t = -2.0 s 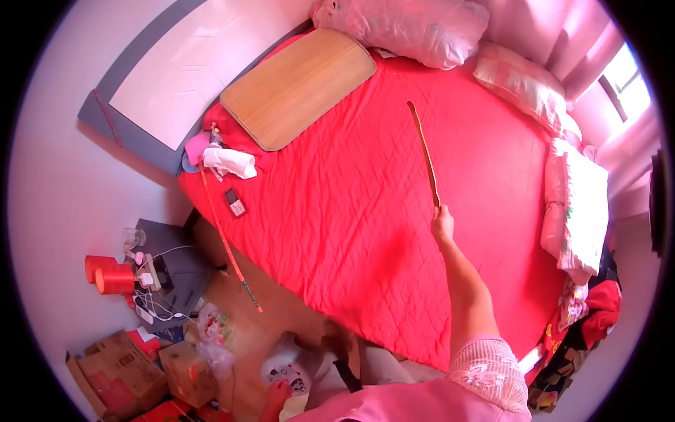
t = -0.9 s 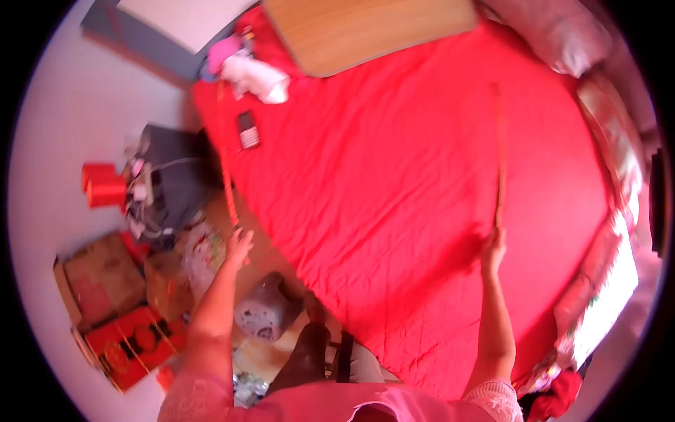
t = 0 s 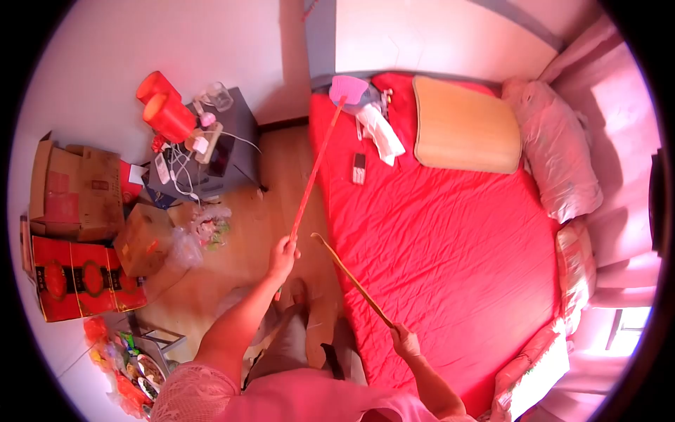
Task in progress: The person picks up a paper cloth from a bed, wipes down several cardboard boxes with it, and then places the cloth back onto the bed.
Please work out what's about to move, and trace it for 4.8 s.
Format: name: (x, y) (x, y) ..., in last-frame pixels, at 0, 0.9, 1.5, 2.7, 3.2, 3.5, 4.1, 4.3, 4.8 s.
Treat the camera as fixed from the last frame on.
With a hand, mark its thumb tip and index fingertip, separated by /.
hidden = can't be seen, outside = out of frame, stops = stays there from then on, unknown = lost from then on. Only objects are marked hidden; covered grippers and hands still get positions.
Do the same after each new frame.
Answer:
wooden back scratcher: (359, 287) (372, 156) (370, 143) (315, 145) (320, 127) (374, 90) (269, 128) (259, 173) (243, 176)
pink fly swatter: (313, 176) (222, 159) (236, 172) (290, 135) (301, 128) (362, 92) (264, 128) (254, 173) (237, 175)
left hand: (294, 239)/(298, 238) (188, 287)/(190, 281) (212, 299)/(213, 295) (249, 215)/(246, 212) (248, 219)/(245, 212) (226, 246)/(224, 238) unknown
right hand: (397, 326)/(397, 323) (386, 211)/(391, 208) (372, 166)/(378, 167) (298, 138)/(292, 145) (284, 134)/(282, 142) (331, 96)/(327, 106) (312, 157)/(317, 155) (301, 184)/(308, 182) (274, 191)/(285, 192)

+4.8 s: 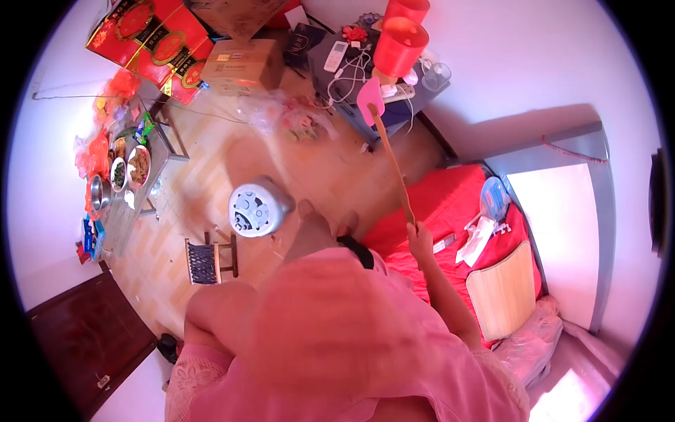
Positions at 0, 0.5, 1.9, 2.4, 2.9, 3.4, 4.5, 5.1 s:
wooden back scratcher: (395, 169) (365, 109) (364, 56) (358, 56) (357, 77) stops
pink fly swatter: (393, 164) (362, 107) (364, 62) (358, 65) (356, 83) stops
left hand: (393, 354)/(430, 344) (231, 213)/(241, 200) (270, 192)/(271, 184) (269, 188)/(270, 179) (262, 187)/(261, 178) (221, 297)/(216, 290) unknown
right hand: (410, 224)/(411, 229) (382, 165)/(388, 162) (362, 80)/(370, 80) (353, 78)/(359, 72) (345, 130)/(349, 134) (361, 170)/(361, 171) unknown

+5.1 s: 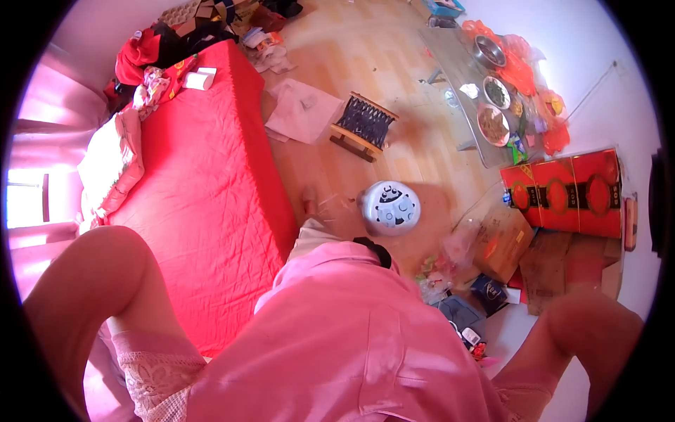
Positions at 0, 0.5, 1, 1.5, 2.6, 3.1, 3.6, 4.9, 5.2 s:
white paper roll: (287, 387) (287, 387) (287, 387) (287, 387) (287, 387) (287, 387) (288, 385) (395, 385) (405, 380)
white paper cloth sheet: (293, 388) (293, 388) (293, 388) (293, 388) (293, 388) (293, 388) (294, 386) (406, 336) (430, 314)

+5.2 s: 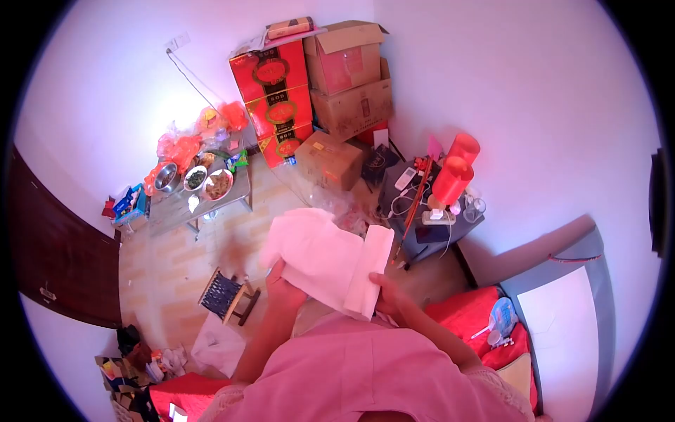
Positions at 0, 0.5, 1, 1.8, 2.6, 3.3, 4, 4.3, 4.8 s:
white paper roll: (370, 271) (389, 259) (500, 308) (491, 330) hidden hidden hidden hidden hidden
white paper cloth sheet: (314, 256) (337, 274) (219, 247) (372, 273) (344, 270) (327, 235) (334, 181) (341, 172) (305, 142)
left hand: (281, 257)/(296, 241) (314, 259)/(325, 244) (185, 251)/(200, 229) (357, 263)/(359, 256) (316, 265)/(308, 256) (304, 227)/(307, 227) (329, 183)/(314, 157) (329, 173)/(332, 165) (285, 150)/(287, 148)
right hand: (369, 275)/(355, 268) (379, 266)/(374, 259) (486, 305)/(491, 308) (456, 291)/(456, 285) (374, 266)/(374, 257) (340, 218)/(336, 216) (344, 169)/(343, 172) (340, 154)/(340, 157) (291, 140)/(295, 126)

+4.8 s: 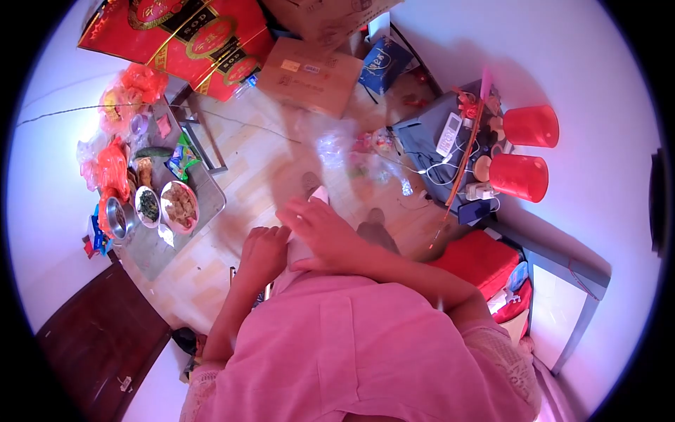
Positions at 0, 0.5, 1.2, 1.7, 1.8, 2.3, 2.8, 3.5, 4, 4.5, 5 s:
white paper cloth sheet: (314, 206) (285, 207) (253, 121) (229, 123) (229, 124) (223, 118) (223, 120) (256, 133) (326, 179) (345, 210) (333, 199)
left hand: (284, 245)/(285, 236) (269, 214)/(270, 203) (251, 149)/(261, 132) (222, 135)/(243, 135) (220, 131)/(240, 133) (210, 118)/(240, 130) (214, 130)/(239, 128) (247, 138)/(260, 138) (295, 137)/(300, 137) (331, 161)/(330, 159) (308, 143)/(302, 142)
right hand: (299, 257)/(287, 214) (297, 204)/(291, 189) (237, 131)/(262, 89) (232, 133)/(237, 106) (235, 134)/(237, 110) (225, 130)/(234, 102) (232, 127)/(233, 104) (264, 132)/(266, 118) (346, 180)/(348, 172) (357, 215)/(362, 213) (345, 203)/(347, 196)

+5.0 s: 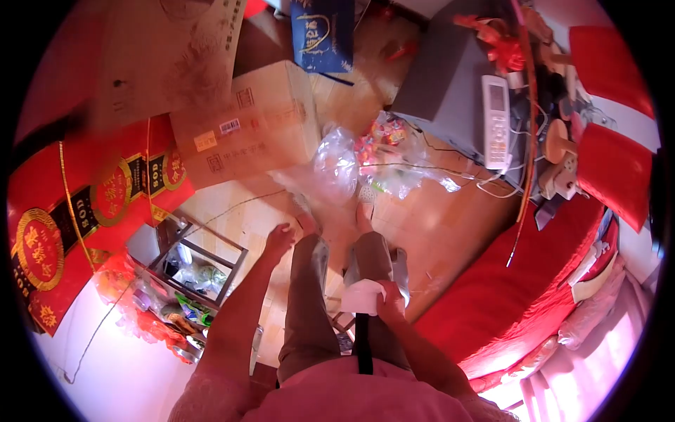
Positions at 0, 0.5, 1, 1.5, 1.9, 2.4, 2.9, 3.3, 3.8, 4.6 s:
white paper cloth sheet: (363, 298) (354, 297) (351, 294) (356, 294) (357, 298) (357, 289) (397, 244) (227, 303) (165, 304) (335, 289)
clear plastic bag: (327, 166) (327, 166) (337, 172) (365, 152) (367, 136) (343, 120) stops
left hand: (294, 229)/(289, 224) (291, 173)/(282, 182) (354, 192)/(356, 191) (416, 172)/(419, 166) (412, 168)/(413, 161) (287, 254)/(283, 242) (217, 335)/(217, 317) (97, 322)/(92, 299) unknown
right hand: (381, 293)/(380, 282) (370, 292)/(369, 281) (368, 288)/(367, 277) (375, 290)/(375, 279) (375, 292)/(375, 280) (378, 288)/(379, 277) (421, 245)/(423, 222) (235, 309)/(219, 271) (168, 318)/(164, 285) (372, 302)/(370, 272)

